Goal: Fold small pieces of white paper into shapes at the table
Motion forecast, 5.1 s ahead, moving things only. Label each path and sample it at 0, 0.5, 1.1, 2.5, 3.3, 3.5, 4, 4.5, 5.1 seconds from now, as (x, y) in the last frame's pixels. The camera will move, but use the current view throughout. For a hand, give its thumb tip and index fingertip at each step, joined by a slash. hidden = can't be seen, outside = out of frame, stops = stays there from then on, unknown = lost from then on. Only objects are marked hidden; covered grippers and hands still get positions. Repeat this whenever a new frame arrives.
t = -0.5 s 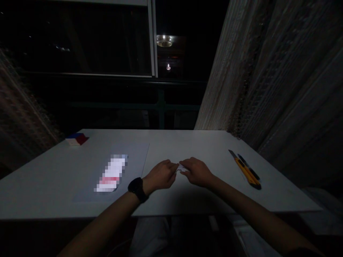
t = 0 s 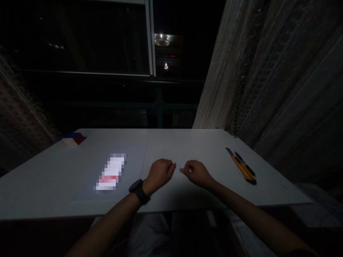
small folded white paper: (178, 170) (177, 169) (178, 168) hidden hidden hidden (183, 158) (182, 157) hidden
black pen: (245, 163) (245, 163) (245, 163) (246, 156) (188, 141) (191, 142) (189, 144) (190, 143) (187, 144)
left hand: (175, 166)/(171, 171) (175, 164)/(173, 169) (175, 164)/(172, 168) (180, 168)/(183, 167) (183, 169)/(191, 164) (184, 171)/(191, 164) stops
right hand: (181, 170)/(185, 172) (180, 166)/(185, 172) (182, 166)/(185, 171) (243, 155)/(239, 155) (185, 141)/(182, 147) (184, 144)/(185, 149) (182, 147)/(184, 151) (181, 148)/(182, 151) (180, 151)/(184, 154)

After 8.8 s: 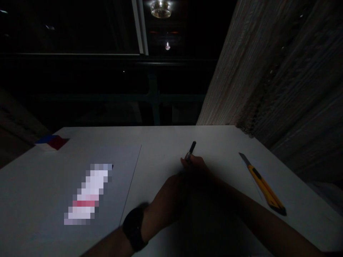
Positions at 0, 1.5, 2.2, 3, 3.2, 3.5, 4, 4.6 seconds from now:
small folded white paper: hidden hidden hidden (181, 174) (183, 171) (182, 172) (186, 164) (196, 138)
black pen: (189, 153) (200, 155) (266, 167) (262, 175) stops
right hand: (182, 161)/(187, 165) (187, 154)/(187, 155) (254, 160)/(258, 153) (188, 176)/(193, 181) (187, 173)/(191, 180) (187, 176)/(192, 183) (178, 172)/(187, 169) (198, 141)/(195, 137)

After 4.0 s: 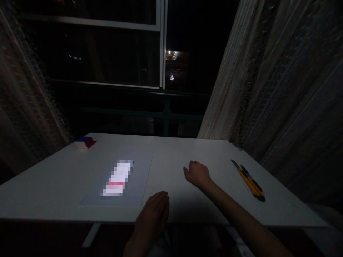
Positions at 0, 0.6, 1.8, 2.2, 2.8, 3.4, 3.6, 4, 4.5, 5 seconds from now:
small folded white paper: (190, 164) (197, 147) stops
white paper sheet: (120, 178) (120, 178) (125, 178) (127, 174) (140, 166) (183, 169) (193, 164) (198, 167) stops
left hand: (166, 207)/(171, 197) (166, 207)/(170, 197) (125, 182)/(114, 171) (129, 176)/(119, 164) (125, 178)/(115, 169) (168, 151)/(165, 151) (173, 148)/(171, 154) (174, 157)/(172, 161) (171, 155)/(168, 159) (175, 159)/(173, 163)
right hand: (185, 168)/(191, 168) (200, 149)/(197, 147) (139, 158)/(144, 160) (139, 158)/(144, 161) (151, 150)/(152, 154) (187, 149)/(193, 153) (196, 151)/(194, 154) (202, 163)/(199, 165) (204, 166)/(203, 168) (205, 166)/(203, 169)

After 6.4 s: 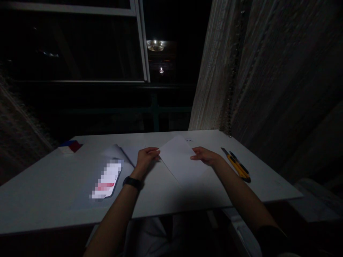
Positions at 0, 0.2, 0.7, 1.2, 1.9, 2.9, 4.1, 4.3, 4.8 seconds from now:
white paper sheet: (182, 159) (182, 159) (182, 159) (175, 150) (180, 161) (182, 163) (183, 160) (173, 158) (162, 156)
left hand: (161, 151)/(159, 151) (161, 152)/(159, 150) (159, 153)/(159, 147) (163, 148)/(166, 153) (159, 148)/(160, 151) (162, 151)/(161, 152) (159, 149)/(159, 143) (157, 146)/(157, 145) (159, 149)/(157, 148)
right hand: (193, 161)/(186, 156) (193, 160)/(186, 155) (192, 155)/(187, 141) (199, 135)/(186, 146) (188, 154)/(186, 156) (188, 155)/(184, 153) (189, 154)/(183, 151) (181, 154)/(175, 149) (170, 166)/(167, 151)

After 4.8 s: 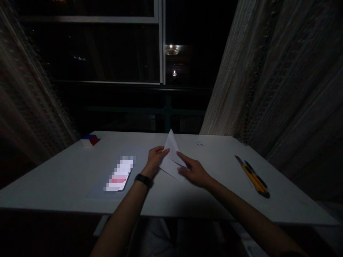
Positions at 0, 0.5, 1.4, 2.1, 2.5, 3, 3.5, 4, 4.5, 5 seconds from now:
white paper sheet: (173, 157) (176, 157) (180, 159) (177, 160) (177, 159) (176, 156) (175, 153) (177, 149) (179, 152) (179, 154)
left hand: (170, 149)/(168, 148) (171, 149)/(170, 145) (175, 151)/(173, 143) (173, 150)/(174, 146) (173, 150)/(174, 145) (171, 149)/(173, 144) (169, 148)/(170, 142) (171, 144)/(170, 137) (175, 138)/(174, 132) (174, 141)/(174, 135)
right hand: (181, 168)/(179, 152) (173, 149)/(178, 142) (181, 147)/(181, 144) (183, 147)/(179, 152) (183, 147)/(180, 150) (176, 136)/(177, 137) (174, 133)/(174, 135) (172, 130)/(173, 133) (174, 127)/(176, 129) (175, 127)/(177, 130)

